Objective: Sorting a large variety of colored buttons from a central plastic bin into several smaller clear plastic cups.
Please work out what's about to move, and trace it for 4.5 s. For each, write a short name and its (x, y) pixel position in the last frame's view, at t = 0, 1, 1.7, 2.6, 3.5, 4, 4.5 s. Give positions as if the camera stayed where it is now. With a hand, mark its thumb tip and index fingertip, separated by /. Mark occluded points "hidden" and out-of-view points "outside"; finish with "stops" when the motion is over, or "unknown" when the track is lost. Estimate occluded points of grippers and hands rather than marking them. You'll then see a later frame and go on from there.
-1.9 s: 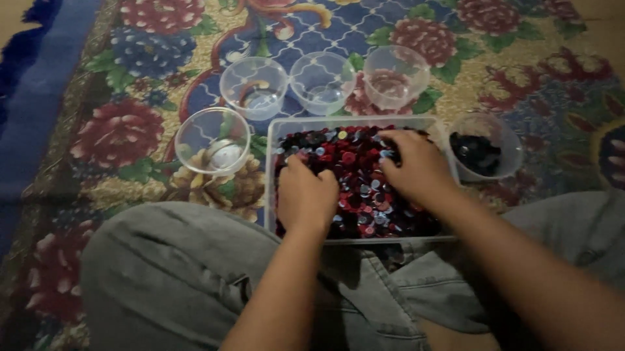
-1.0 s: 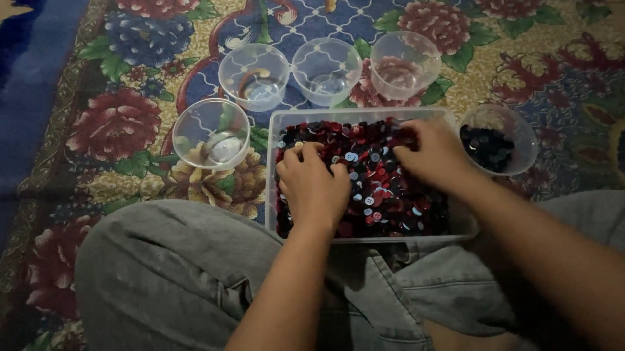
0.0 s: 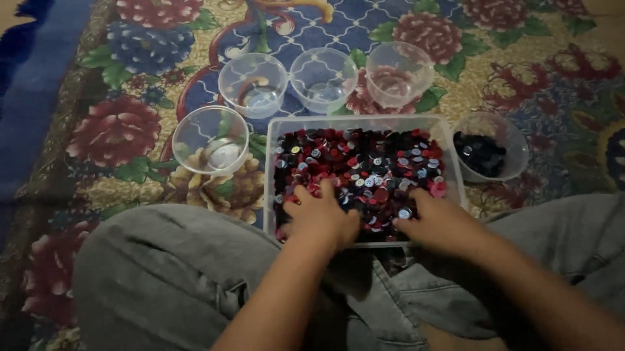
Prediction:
dark blue button: hidden hidden hidden hidden (365, 165) (488, 125) hidden
left hand: (354, 211)/(328, 189) (330, 179)/(325, 156) (328, 180)/(327, 164) (326, 184)/(328, 172) (328, 187)/(329, 174) (352, 195)/(327, 162) (369, 199)/(359, 201)
right hand: (396, 220)/(412, 202) (419, 172)/(414, 159) (377, 175)/(374, 169) (373, 171)/(371, 167) (369, 171)/(368, 162) (495, 133)/(499, 127) (409, 172)/(411, 158)

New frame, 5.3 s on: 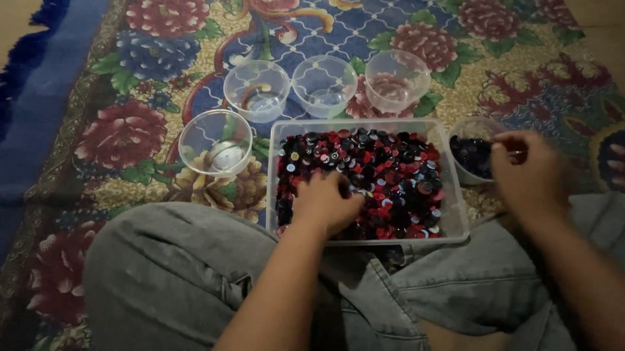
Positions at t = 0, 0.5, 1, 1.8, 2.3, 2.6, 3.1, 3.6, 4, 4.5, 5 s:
left hand: (360, 198)/(344, 187) (343, 189)/(321, 177) (375, 221)/(335, 201) (340, 170)/(326, 154) (342, 179)/(330, 165) (335, 177)/(319, 162) (351, 190)/(324, 169) (351, 187)/(323, 169) (351, 187)/(324, 169) (351, 190)/(323, 169) (352, 190)/(326, 174)
right hand: (499, 151)/(499, 145) (414, 208)/(416, 189) (388, 218)/(409, 207) (427, 172)/(423, 158) (378, 180)/(374, 172) (399, 168)/(407, 164) (456, 165)/(456, 155) (407, 195)/(403, 191) (412, 188)/(414, 183) (490, 143)/(480, 150) (425, 207)/(428, 203)

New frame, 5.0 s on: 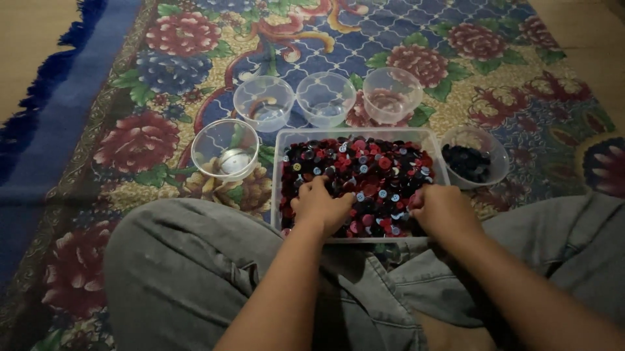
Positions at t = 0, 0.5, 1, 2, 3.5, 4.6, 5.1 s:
left hand: (348, 193)/(324, 180) (347, 195)/(324, 182) (346, 194)/(323, 180) (346, 193)/(324, 180) (357, 179)/(357, 181) (346, 190)/(319, 177) (376, 207)/(354, 182)
right hand: (417, 212)/(419, 209) (428, 184)/(428, 180) (423, 158)/(421, 145) (411, 154)/(414, 149) (416, 182)/(413, 173) (454, 151)/(449, 153) (420, 186)/(413, 176)

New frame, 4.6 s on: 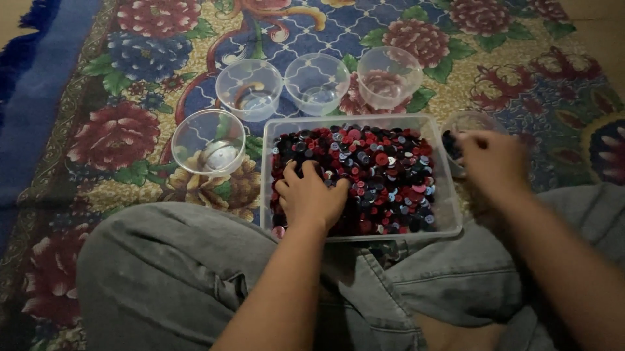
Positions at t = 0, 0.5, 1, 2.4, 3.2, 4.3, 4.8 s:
dark blue button: hidden hidden hidden (376, 173) (473, 138) hidden hidden
dark blue button: hidden hidden hidden hidden hidden (401, 165) (412, 173)
left hand: (343, 183)/(314, 168) (376, 202)/(352, 174) (362, 213)/(316, 191) (332, 172)/(329, 165) (321, 168)/(302, 154) (359, 186)/(359, 177) (338, 166)/(335, 163)
right hand: (462, 138)/(456, 140) (424, 179)/(416, 168) (402, 210)/(414, 205) (381, 182)/(379, 169) (482, 146)/(485, 139) (390, 174)/(388, 168) (411, 180)/(407, 168)

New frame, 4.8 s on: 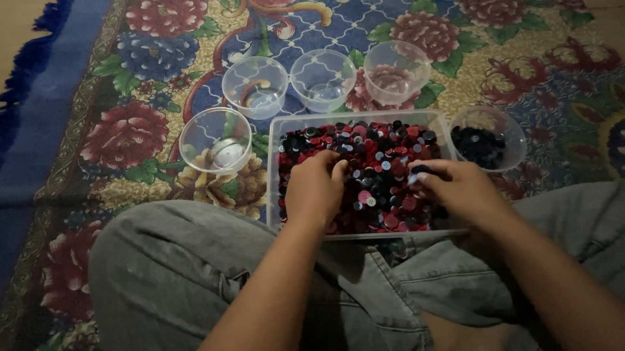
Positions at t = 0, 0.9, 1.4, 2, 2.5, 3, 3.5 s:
dark blue button: (418, 171) (411, 168) (458, 138) hidden hidden hidden hidden
dark blue button: hidden hidden hidden hidden hidden (395, 212) (381, 180)
left hand: (340, 164)/(338, 162) (346, 174)/(342, 170) (345, 176)/(341, 171) (362, 191)/(363, 192) (369, 194)/(364, 199) (325, 171)/(312, 166) (325, 172)/(318, 167)
right hand: (417, 178)/(412, 165) (412, 180)/(414, 177) (467, 144)/(466, 140) (412, 175)/(406, 162) (394, 219)/(384, 208) (399, 221)/(397, 215) (394, 192)/(391, 183)

